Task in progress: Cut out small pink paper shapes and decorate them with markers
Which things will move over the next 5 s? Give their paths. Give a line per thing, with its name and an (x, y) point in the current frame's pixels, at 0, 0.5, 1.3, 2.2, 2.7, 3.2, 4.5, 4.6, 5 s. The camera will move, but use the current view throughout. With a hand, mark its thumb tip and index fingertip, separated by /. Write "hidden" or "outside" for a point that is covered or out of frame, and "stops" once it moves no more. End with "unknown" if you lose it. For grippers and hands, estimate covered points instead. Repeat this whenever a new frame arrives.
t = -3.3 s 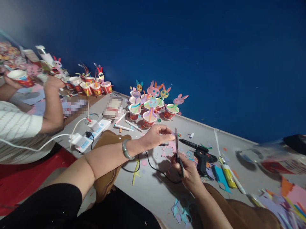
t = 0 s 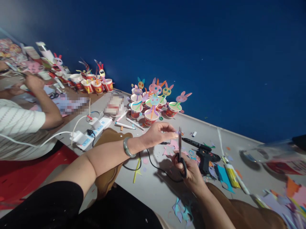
small pinkish-lilac paper piece: (178, 134) (177, 133) (177, 133) (178, 133) (177, 134) (173, 128) (176, 132) stops
left hand: (179, 136)/(175, 135) (178, 134)/(174, 134) (178, 134)/(174, 135) (178, 135)/(175, 135) (177, 134)/(174, 134) (175, 125)/(173, 134) (177, 133)/(174, 133) (176, 132)/(174, 133) (179, 130)/(174, 133)

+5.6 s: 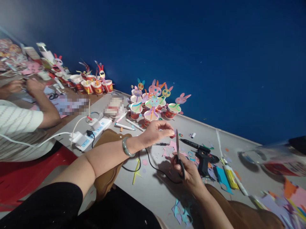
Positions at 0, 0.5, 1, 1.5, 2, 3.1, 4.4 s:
black-handled scissors: (178, 152) (185, 149) (182, 146) (178, 147) (178, 147) (178, 146) hidden
left hand: (175, 133)/(173, 133) (172, 128)/(170, 130) (148, 173)/(149, 171) (142, 170)/(143, 169) (143, 166)/(144, 163) (139, 165)/(140, 168) (146, 138)/(149, 137)
right hand: (175, 165)/(174, 168) (175, 156)/(178, 162) (174, 152)/(180, 160) (171, 152)/(178, 161) stops

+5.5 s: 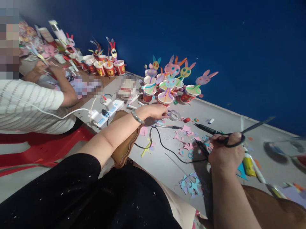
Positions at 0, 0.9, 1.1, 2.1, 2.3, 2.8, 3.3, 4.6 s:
black-handled scissors: (242, 132) (239, 131) (238, 131) (237, 132) (236, 131) stops
left hand: (163, 118)/(161, 119) (157, 118)/(159, 120) (155, 117)/(159, 118) (158, 118)/(156, 120) (159, 119)/(157, 121) (158, 118)/(159, 119) (154, 121)/(158, 119) (155, 119)/(157, 119)
right hand: (242, 132)/(221, 139) (236, 131)/(218, 139) (234, 130)/(219, 139) (232, 130)/(218, 138) (233, 130)/(219, 138) (232, 130)/(218, 139) (229, 130)/(215, 138) (228, 130)/(215, 139)

